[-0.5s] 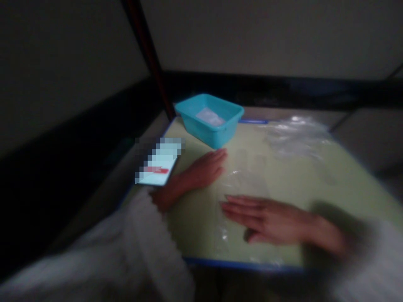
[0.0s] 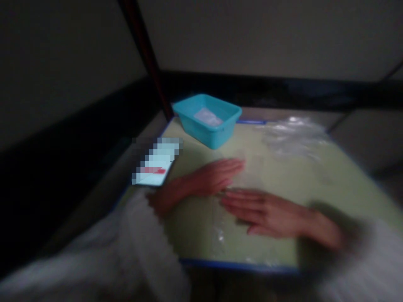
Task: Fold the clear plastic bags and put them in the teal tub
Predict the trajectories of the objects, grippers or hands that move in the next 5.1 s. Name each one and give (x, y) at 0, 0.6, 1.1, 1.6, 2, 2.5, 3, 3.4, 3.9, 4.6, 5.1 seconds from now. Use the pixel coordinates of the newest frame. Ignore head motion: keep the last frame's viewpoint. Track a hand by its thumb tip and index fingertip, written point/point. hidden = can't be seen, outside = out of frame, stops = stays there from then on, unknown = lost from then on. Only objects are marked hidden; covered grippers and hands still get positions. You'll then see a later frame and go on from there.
clear plastic bag: (244, 210) (243, 210) (242, 209) (241, 207) (241, 206) (242, 205) (242, 204) (243, 210) (243, 208) (242, 201) (242, 202)
left hand: (229, 181)/(243, 168) (231, 190)/(248, 180) (231, 190)/(247, 180) (232, 190)/(247, 179) (231, 189)/(247, 178) (224, 178)/(235, 166) (221, 167)/(228, 154) (222, 168)/(231, 155) (228, 186)/(243, 172) (258, 267)/(277, 236) (259, 272)/(278, 236)
right hand: (245, 241)/(222, 212) (243, 263)/(216, 219) (242, 270)/(213, 231) (241, 290)/(208, 235) outside/(205, 254) outside/(205, 259) outside/(205, 259) (252, 235)/(229, 192) (260, 190)/(249, 164) (261, 182)/(254, 160) (260, 179)/(254, 158)

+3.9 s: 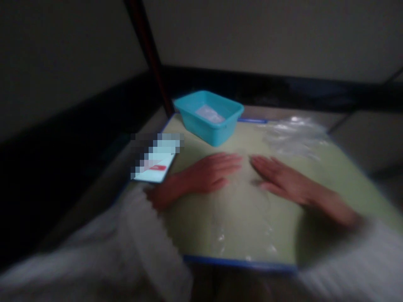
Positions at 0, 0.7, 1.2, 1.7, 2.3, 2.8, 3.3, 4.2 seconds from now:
left hand: (229, 184)/(244, 170) (258, 264)/(276, 234) (258, 270)/(277, 235) (258, 274)/(277, 235) (261, 273)/(280, 232) (224, 191)/(225, 162) (234, 206)/(226, 167) (235, 208)/(222, 167)
right hand: (261, 189)/(250, 163) (261, 181)/(255, 159) (261, 177)/(255, 157) (248, 177)/(238, 159) (255, 168)/(248, 148) (256, 192)/(253, 159) (253, 206)/(250, 165) (254, 207)/(251, 165)

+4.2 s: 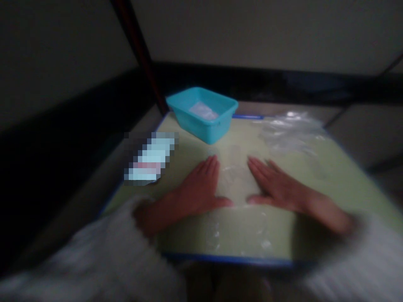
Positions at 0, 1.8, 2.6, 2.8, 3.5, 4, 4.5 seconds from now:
clear plastic bag: (238, 204) (239, 206) (237, 205) (237, 205) (238, 205) (237, 186) (235, 172)
left hand: (230, 205)/(218, 164) (211, 143)/(242, 170) (221, 148)/(243, 177) (220, 148)/(242, 179) (221, 149)/(243, 180) (226, 156)/(241, 173) unknown
right hand: (249, 203)/(246, 161) (267, 163)/(252, 186) (254, 220)/(259, 220) (264, 253)/(266, 257) (275, 248)/(267, 260) (270, 198)/(272, 200) (262, 160)/(264, 161)

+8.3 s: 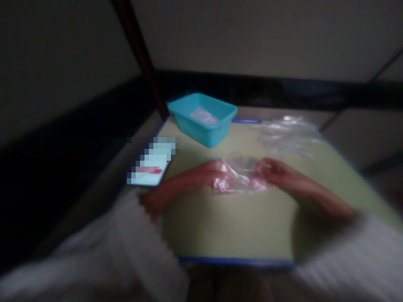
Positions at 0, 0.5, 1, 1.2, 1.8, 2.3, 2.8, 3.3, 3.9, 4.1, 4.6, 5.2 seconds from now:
right hand: (258, 178)/(260, 173) (258, 173)/(255, 160) (256, 175)/(251, 168) (256, 175)/(252, 170) (257, 173)/(252, 167) (256, 173)/(252, 165) (248, 184)/(242, 165) (251, 191)/(244, 162) (263, 194)/(253, 160) (254, 186)/(245, 161) (245, 191)/(238, 162) (257, 181)/(253, 153)

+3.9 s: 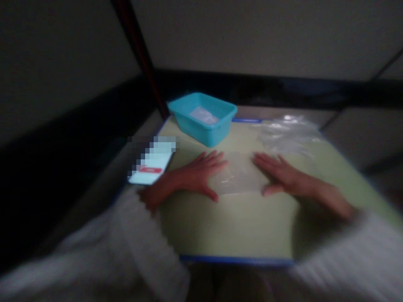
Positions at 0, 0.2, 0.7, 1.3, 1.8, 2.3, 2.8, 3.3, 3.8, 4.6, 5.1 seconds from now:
left hand: (216, 202)/(227, 163) (230, 188)/(233, 163) (235, 186)/(239, 168) (234, 189)/(229, 161) (230, 181)/(224, 159) (236, 190)/(237, 184) (235, 195)/(233, 187) (229, 184)/(233, 182) (227, 163)/(224, 170) (229, 175)/(223, 162) (216, 166)/(211, 145)
right hand: (263, 194)/(253, 159) (254, 185)/(245, 160) (244, 190)/(238, 161) (257, 180)/(253, 152) (254, 185)/(248, 156) (261, 191)/(263, 191) (261, 187)/(266, 192) (265, 177)/(258, 179) (274, 161)/(273, 166) (257, 160)/(263, 165) (258, 169)/(267, 172)

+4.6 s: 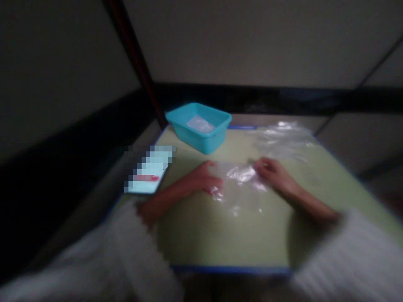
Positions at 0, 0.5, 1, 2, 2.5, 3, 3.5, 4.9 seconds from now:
clear plastic bag: (239, 185) (235, 181) (235, 183) (233, 180) (234, 182) (235, 182) (236, 180) (232, 178)
left hand: (226, 182)/(219, 169) (213, 173)/(208, 153) (210, 166)/(213, 156) (217, 173)/(220, 170) (219, 175)/(223, 172) (219, 175)/(222, 173) (221, 180)/(228, 177) (211, 167)/(215, 166)
right hand: (252, 167)/(258, 171) (254, 175)/(262, 178) (258, 174)/(259, 175) (247, 194)/(229, 196) (246, 183)/(236, 166) (253, 201)/(241, 165) (247, 188)/(244, 160) (260, 178)/(256, 182)

